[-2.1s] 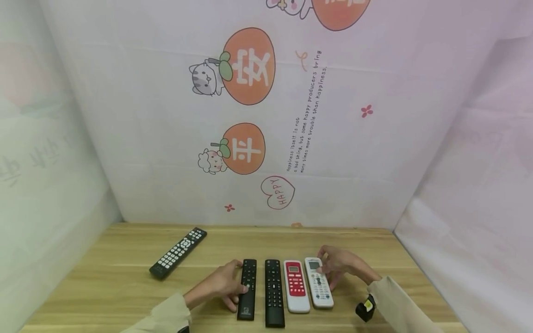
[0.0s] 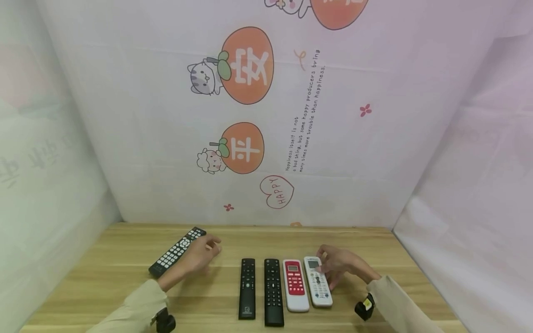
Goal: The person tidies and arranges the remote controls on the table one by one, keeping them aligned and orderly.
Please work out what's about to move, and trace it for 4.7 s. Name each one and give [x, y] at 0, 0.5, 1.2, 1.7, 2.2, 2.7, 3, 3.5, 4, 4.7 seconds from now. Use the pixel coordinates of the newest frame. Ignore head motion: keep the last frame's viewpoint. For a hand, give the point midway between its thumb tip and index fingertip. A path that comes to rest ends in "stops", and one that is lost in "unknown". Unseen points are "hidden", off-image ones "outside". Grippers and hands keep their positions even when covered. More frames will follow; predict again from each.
black remote with white buttons: [177, 252] [177, 252] [178, 252] [180, 252] [180, 254] [182, 259] [186, 261] [194, 263] [199, 267] [211, 275]
left hand: [226, 245] [213, 238] [198, 236] [186, 240] [186, 245] [189, 250] [190, 253] [195, 254] [202, 258] [213, 264]

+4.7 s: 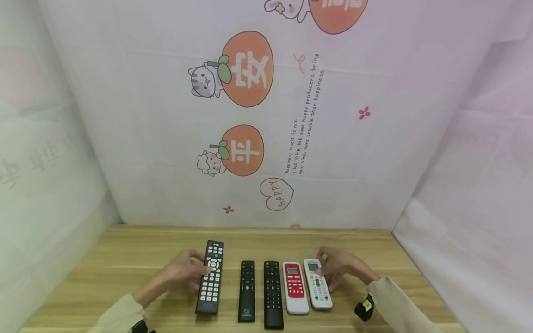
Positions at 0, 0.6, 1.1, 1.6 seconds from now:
black remote with white buttons: [211, 277] [217, 283] [217, 288] hidden
left hand: [213, 266] [220, 271] [219, 276] unknown

